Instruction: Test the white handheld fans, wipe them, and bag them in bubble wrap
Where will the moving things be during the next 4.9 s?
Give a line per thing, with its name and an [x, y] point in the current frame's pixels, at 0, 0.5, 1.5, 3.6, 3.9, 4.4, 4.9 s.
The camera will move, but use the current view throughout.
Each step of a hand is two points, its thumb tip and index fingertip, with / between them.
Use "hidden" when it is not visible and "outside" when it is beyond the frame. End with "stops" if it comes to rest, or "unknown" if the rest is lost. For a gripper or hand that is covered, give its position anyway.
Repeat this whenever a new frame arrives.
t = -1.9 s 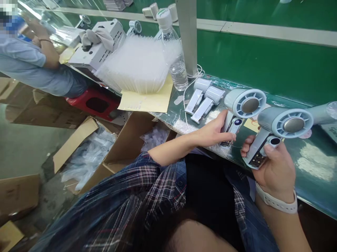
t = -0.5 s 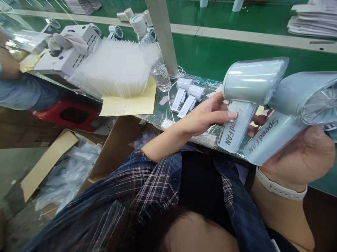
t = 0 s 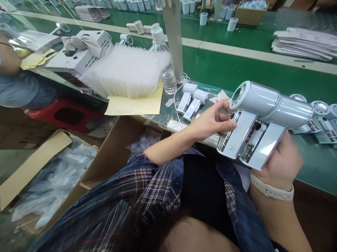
pale blue handheld fan: [247, 114] [235, 122] [232, 126] [200, 93] [219, 122] [216, 124] [214, 126]
pale blue handheld fan: [279, 127] [279, 131] [268, 126] [237, 118] [243, 112] stops
left hand: [246, 124]/[230, 114] [239, 126]/[242, 115] [235, 120]/[242, 118] [205, 109]/[198, 89] [209, 143]/[210, 112] [150, 110]/[151, 112] [178, 107]/[174, 110]
right hand: [275, 124]/[269, 126] [247, 135]/[268, 115] [241, 137]/[253, 112] [234, 120]/[239, 110] [198, 137]/[200, 124] unknown

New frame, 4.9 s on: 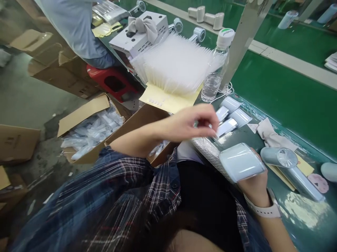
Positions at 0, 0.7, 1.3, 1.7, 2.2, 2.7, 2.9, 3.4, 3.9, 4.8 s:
pale blue handheld fan: [242, 162] [263, 160] [261, 156] [234, 136] [243, 143] hidden hidden hidden hidden hidden
pale blue handheld fan: [291, 168] [291, 168] [291, 168] [291, 168] [291, 168] [275, 161] [284, 175] [272, 184] outside [327, 189]
bubble wrap bag: hidden [194, 76] [213, 97] [210, 105] [239, 114] [161, 132] hidden hidden hidden hidden
left hand: [214, 132]/[208, 131] [190, 86]/[189, 87] [233, 133]/[230, 134] [226, 110]/[230, 107] [239, 137]/[270, 133] [167, 87]/[166, 79] [180, 112]/[178, 112] [163, 102]/[163, 99] stops
right hand: [230, 159]/[233, 154] [238, 160]/[259, 156] [259, 164]/[256, 157] [229, 147]/[235, 136] [250, 168]/[231, 146] [281, 170]/[283, 164] [272, 175]/[288, 168] [287, 175]/[279, 174] [290, 170]/[302, 171] [273, 183]/[289, 171]

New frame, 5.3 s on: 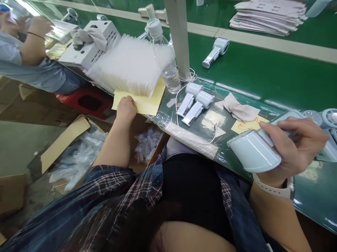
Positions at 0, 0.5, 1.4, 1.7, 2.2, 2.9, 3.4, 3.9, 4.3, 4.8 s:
pale blue handheld fan: [263, 145] [287, 139] [267, 133] [272, 135] [274, 145] hidden hidden hidden hidden hidden
pale blue handheld fan: [216, 52] [216, 52] [216, 52] [216, 52] [216, 52] [246, 41] [215, 115] [217, 132] [219, 131] [201, 92]
pale blue handheld fan: [199, 106] [199, 106] [199, 106] [199, 106] [199, 106] [199, 106] [199, 106] [216, 112] [219, 115] [207, 82]
white charging cable: [179, 126] [179, 126] [179, 126] [179, 126] [179, 126] [179, 126] [175, 112] [181, 137] [179, 136] [172, 119]
left hand: [133, 103]/[135, 103] [133, 104]/[135, 103] [132, 105]/[133, 104] [132, 105]/[133, 105] [143, 106]/[143, 101] [236, 64]/[232, 56] [213, 126]/[208, 112] [209, 139]/[207, 128] [211, 135]/[211, 127] [180, 83]/[211, 94]
right hand: [261, 129]/[262, 122] [249, 132]/[253, 131] [263, 133]/[237, 126] [258, 142]/[237, 130] [276, 155]/[275, 155] [232, 137]/[232, 135] [211, 136]/[215, 138] [205, 155]/[205, 160] [199, 151]/[195, 145] [204, 133]/[203, 140]

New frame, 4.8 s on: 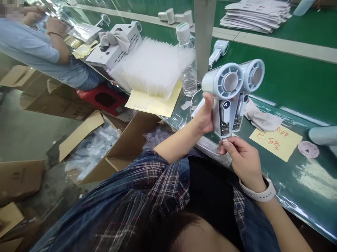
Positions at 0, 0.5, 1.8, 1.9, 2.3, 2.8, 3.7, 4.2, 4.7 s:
pale blue handheld fan: [224, 97] hidden [237, 103] [240, 106] [252, 111] [255, 115] [253, 117] [249, 120] [284, 114]
pale blue handheld fan: [246, 90] hidden [305, 120] [315, 124] [315, 130] [321, 133] [302, 140] [302, 141] outside
right hand: [223, 140]/[220, 146] [225, 137]/[222, 147] [259, 140]/[271, 132] [269, 143]/[273, 132] [268, 147]/[274, 135] [265, 148]/[274, 134] [272, 149]/[270, 134] [314, 143]/[264, 139] [323, 145]/[296, 134]

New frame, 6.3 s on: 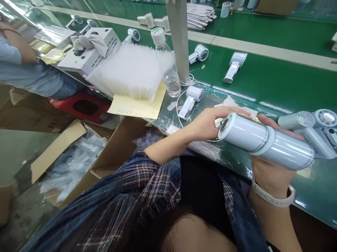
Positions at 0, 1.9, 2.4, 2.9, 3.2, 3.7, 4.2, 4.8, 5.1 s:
pale blue handheld fan: [243, 133] [253, 124] outside hidden hidden hidden hidden hidden hidden
pale blue handheld fan: hidden [295, 139] outside hidden hidden hidden hidden hidden hidden
pale blue handheld fan: [235, 67] [235, 67] [235, 67] [235, 67] [242, 65] [220, 59] [246, 101] [220, 101] [207, 94]
pale blue handheld fan: [199, 55] [199, 55] [199, 55] [199, 55] [199, 55] [197, 50] [199, 99] [179, 103] [132, 104]
white charging cable: [179, 118] [179, 118] [179, 118] [179, 118] [179, 118] [179, 118] [179, 118] [184, 130] [184, 137]
left hand: [240, 135]/[246, 125] [247, 155]/[266, 105] unknown

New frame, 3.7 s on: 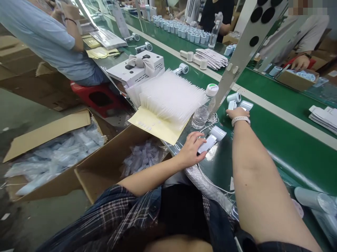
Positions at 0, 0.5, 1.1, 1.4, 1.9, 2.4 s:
pale blue handheld fan: [245, 108] [281, 172] [254, 161] [247, 153] [243, 150] [239, 152]
pale blue handheld fan: [233, 101] [273, 189] [282, 215] [257, 224] [239, 192] [229, 183]
white charging cable: [203, 175] [203, 175] [203, 170] [202, 183] [203, 194] [204, 195]
left hand: [204, 152]/[205, 143] [259, 173]/[261, 173] [230, 141]/[244, 160] [214, 131]/[233, 159] [209, 130]/[231, 157] [201, 131]/[225, 156]
right hand: [228, 110]/[234, 110] [266, 197]/[251, 179] [230, 184]/[233, 187] [224, 191]/[221, 192] [225, 190]/[221, 199] [222, 193]/[218, 201]

